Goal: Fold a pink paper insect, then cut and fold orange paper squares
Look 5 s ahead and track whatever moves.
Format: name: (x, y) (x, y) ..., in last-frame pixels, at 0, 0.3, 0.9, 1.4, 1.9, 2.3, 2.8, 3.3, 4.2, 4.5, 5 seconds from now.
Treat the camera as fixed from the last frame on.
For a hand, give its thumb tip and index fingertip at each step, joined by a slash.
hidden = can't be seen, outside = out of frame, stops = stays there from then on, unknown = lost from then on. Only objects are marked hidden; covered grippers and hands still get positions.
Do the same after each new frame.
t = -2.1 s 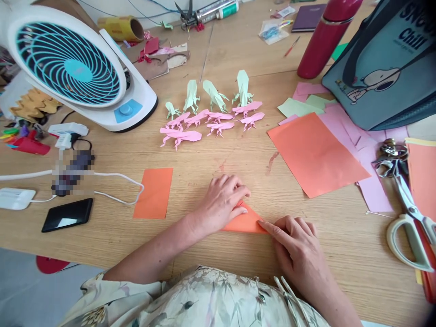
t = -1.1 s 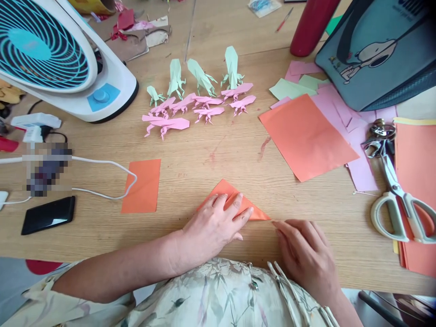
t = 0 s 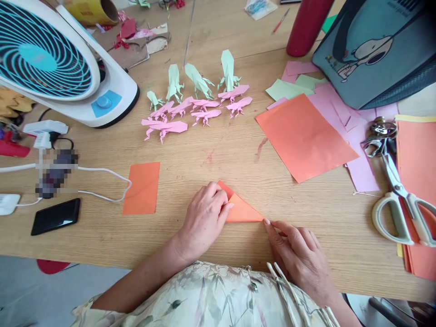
folded orange paper: (235, 205) (235, 206) (236, 205) (237, 207) (225, 200) stops
left hand: (227, 203)/(225, 210) (227, 202)/(225, 208) (228, 201)/(224, 208) (230, 203)/(236, 208) (243, 243)/(261, 216) (244, 246)/(261, 214) (246, 248)/(259, 215) (243, 250)/(257, 215) (243, 248)/(256, 215) (244, 246)/(254, 214) (246, 248)/(252, 213)
right hand: (278, 239)/(266, 220) (278, 239)/(266, 219) (281, 241)/(266, 221) (281, 240)/(266, 222) (280, 239)/(267, 224) (280, 239)/(266, 223) (275, 244)/(262, 223) (277, 243)/(260, 226) stops

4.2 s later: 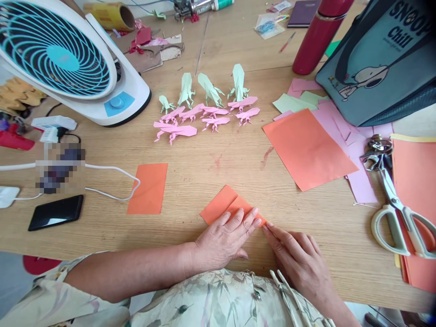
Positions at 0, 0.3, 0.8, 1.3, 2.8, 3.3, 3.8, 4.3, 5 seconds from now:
left hand: (247, 253)/(261, 220) (248, 251)/(259, 219) (250, 252)/(257, 218) (253, 261)/(257, 219) (258, 276)/(255, 220) (257, 272)/(255, 220) (258, 278)/(258, 221) (240, 278)/(243, 223) (228, 278)/(229, 224)
right hand: (280, 247)/(265, 228) (278, 246)/(264, 228) (277, 246)/(262, 229) (276, 248)/(261, 229) (271, 247)/(264, 228) (272, 248)/(263, 229) (252, 221)/(238, 201) (252, 219)/(232, 205) (255, 219)/(233, 204)

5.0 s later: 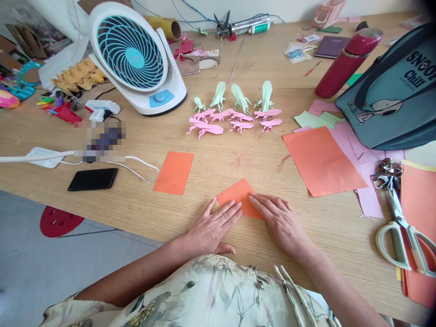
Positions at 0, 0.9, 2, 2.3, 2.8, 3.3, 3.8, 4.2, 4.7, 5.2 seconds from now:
folded orange paper: (240, 197) (243, 200) (248, 202) (249, 204) (255, 208) (252, 173) (243, 166) (251, 178) (246, 174) (242, 172)
left hand: (237, 258)/(243, 213) (225, 250)/(228, 208) (241, 208)/(236, 186) (244, 209)/(243, 193) (244, 208)/(251, 186) (240, 180)/(241, 172) (242, 180)/(242, 182) (249, 189)/(244, 189) (245, 186)/(242, 190) (241, 183)/(240, 184)
right hand: (267, 213)/(249, 195) (273, 216)/(260, 198) (266, 222)/(262, 207) (265, 222)/(262, 207) (267, 218)/(271, 198) (266, 186)/(266, 193) (245, 183)/(246, 184) (241, 190)/(242, 192) (244, 189)/(242, 188) (250, 190)/(260, 200)

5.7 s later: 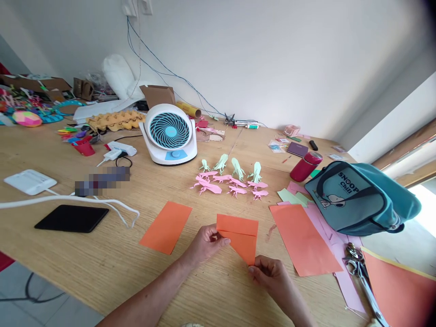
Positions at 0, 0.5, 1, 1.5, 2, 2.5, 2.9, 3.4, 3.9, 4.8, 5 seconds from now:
folded orange paper: (241, 235) (242, 238) (252, 249) (253, 251) (249, 244) (247, 244) (247, 247) (241, 272) (242, 250) (237, 282) (235, 283)
left hand: (232, 241)/(232, 239) (233, 241)/(234, 239) (242, 255)/(242, 253) (237, 245)/(228, 251) (232, 237)/(224, 245) (233, 238)/(227, 244) (236, 247)/(231, 248) (240, 267)/(237, 264) (239, 247)/(235, 244) (234, 240)/(236, 233) (235, 242)/(228, 249)
right hand: (248, 267)/(254, 279) (253, 274)/(262, 286) (244, 269)/(250, 278) (244, 269)/(251, 281) (247, 265)/(251, 281) (251, 260)/(254, 275) (259, 257)/(260, 269) (255, 278)/(265, 289) (252, 258)/(245, 247) (247, 265)/(244, 249) (242, 269)/(239, 269)

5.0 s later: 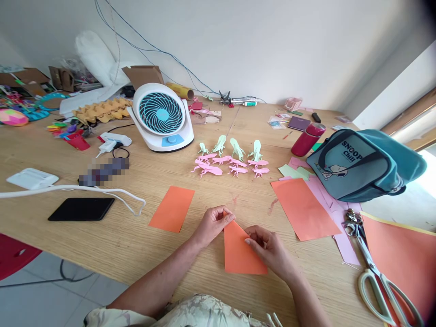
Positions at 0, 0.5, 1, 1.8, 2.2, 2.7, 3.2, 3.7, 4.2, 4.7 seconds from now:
folded orange paper: (240, 251) (248, 265) (245, 256) (254, 236) (244, 220) (241, 211) (250, 223) (257, 213) stops
left hand: (237, 216)/(232, 223) (241, 247)/(241, 251) (236, 240)/(235, 243) (249, 232)/(254, 216) (238, 216)/(241, 214) (232, 215)/(232, 212) (244, 231)/(244, 222) (241, 227)/(244, 219) (242, 223)/(242, 221) (241, 220)/(240, 223)
right hand: (246, 239)/(243, 239) (245, 246)/(245, 255) (258, 240)/(265, 252) (266, 235)/(264, 241) (268, 229)/(269, 215) (262, 230)/(260, 211) (260, 232)/(257, 222) (265, 232)/(261, 219) (260, 231)/(256, 224) (265, 225)/(260, 228)

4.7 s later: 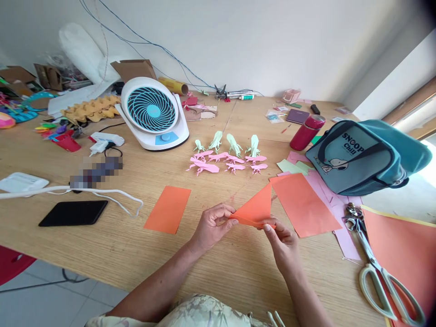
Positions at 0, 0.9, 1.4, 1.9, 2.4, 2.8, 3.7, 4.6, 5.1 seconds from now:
folded orange paper: (255, 210) (252, 211) (253, 214) (251, 213) (250, 213) (248, 213) (247, 221) (251, 232) (249, 228)
left hand: (238, 221)/(237, 223) (240, 216)/(235, 225) (242, 218)/(237, 218) (240, 218)/(234, 221) (247, 226)/(242, 227) (241, 220)/(240, 220) (235, 211)/(239, 221) (243, 226)/(248, 219) (243, 226)/(246, 221)
right hand: (263, 224)/(258, 228) (259, 221)/(260, 228) (260, 218)/(264, 211) (254, 221)/(265, 203) (254, 221)/(262, 205) (267, 218)/(265, 206) (256, 232)/(260, 214) (257, 230)/(257, 219) (255, 229)/(258, 217)

